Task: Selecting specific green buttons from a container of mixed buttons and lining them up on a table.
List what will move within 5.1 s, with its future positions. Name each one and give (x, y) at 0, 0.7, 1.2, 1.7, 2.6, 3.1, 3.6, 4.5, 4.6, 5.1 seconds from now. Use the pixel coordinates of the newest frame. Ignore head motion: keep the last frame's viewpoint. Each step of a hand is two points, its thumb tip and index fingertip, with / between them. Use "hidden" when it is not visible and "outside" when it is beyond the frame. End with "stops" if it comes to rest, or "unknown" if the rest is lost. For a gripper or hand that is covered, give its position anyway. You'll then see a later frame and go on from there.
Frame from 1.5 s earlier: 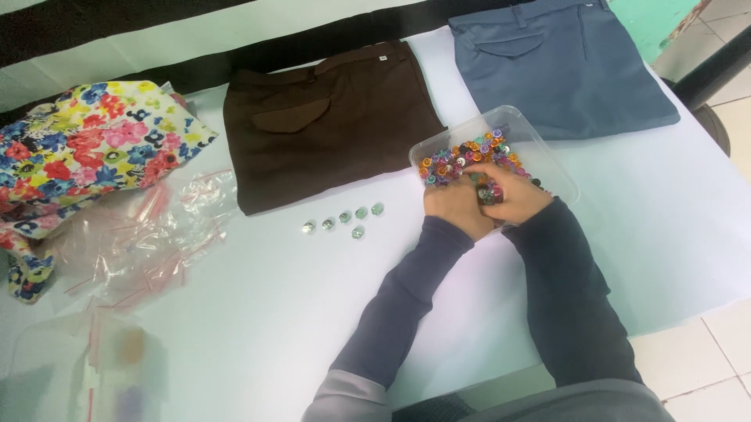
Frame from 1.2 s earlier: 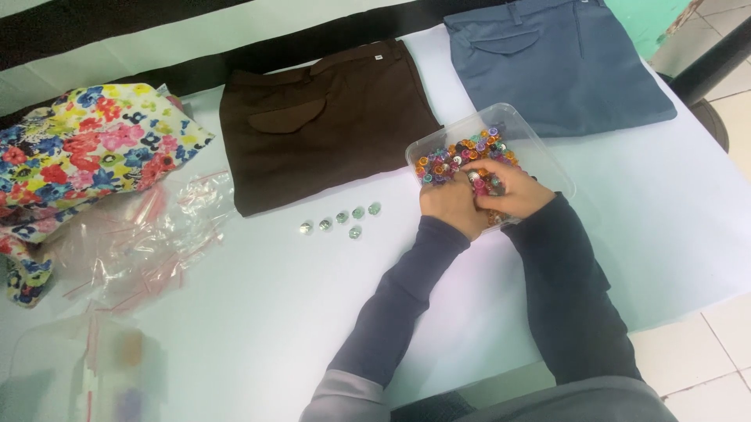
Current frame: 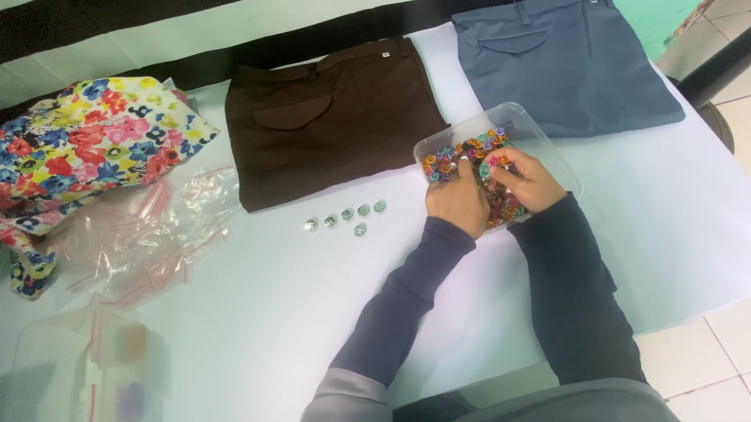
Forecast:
left hand: (479, 190)/(467, 176) (487, 189)/(476, 174) (500, 198)/(472, 176) (488, 204)/(471, 182) (479, 188)/(467, 177) (483, 186)/(471, 185) (485, 188)/(478, 186) (489, 189)/(480, 187) (488, 189)/(480, 188) (500, 202)/(483, 188)
right hand: (493, 168)/(483, 161) (492, 163)/(480, 161) (499, 168)/(482, 150) (484, 193)/(476, 165) (492, 171)/(480, 153) (482, 175)/(479, 164) (489, 170)/(489, 167) (507, 157)/(494, 151) (506, 162)/(493, 151) (496, 173)/(493, 146)

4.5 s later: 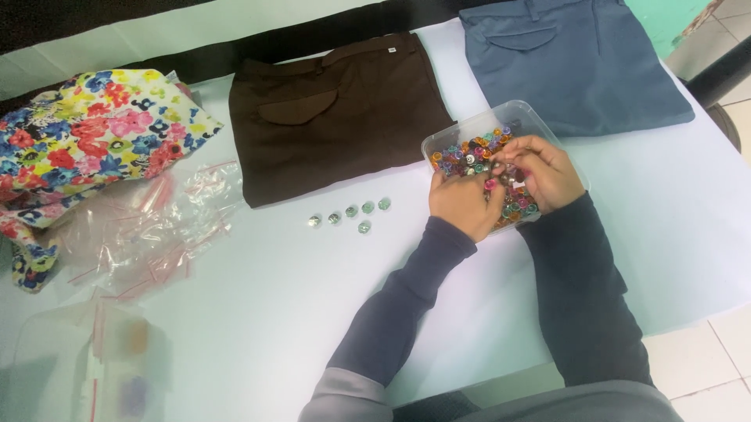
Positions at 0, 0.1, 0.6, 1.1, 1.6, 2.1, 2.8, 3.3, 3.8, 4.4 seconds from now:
green translucent button: hidden hidden hidden hidden hidden (432, 219) (342, 234) (347, 236) (349, 237) (337, 234)
left hand: (495, 187)/(487, 186) (494, 187)/(486, 186) (507, 201)/(489, 186) (500, 187)/(484, 165) (492, 179)/(482, 175) (443, 219)/(432, 215) (343, 241)/(341, 231) (347, 243)/(344, 236) (348, 243)/(344, 239) (314, 238)/(300, 233)
right hand: (514, 155)/(502, 149) (513, 160)/(501, 149) (504, 171)/(500, 144) (494, 169)/(489, 160) (486, 171)/(488, 164) (431, 227)/(430, 215) (364, 245)/(362, 219) (365, 240)/(369, 227) (366, 237)/(367, 232) (348, 247)/(346, 237)

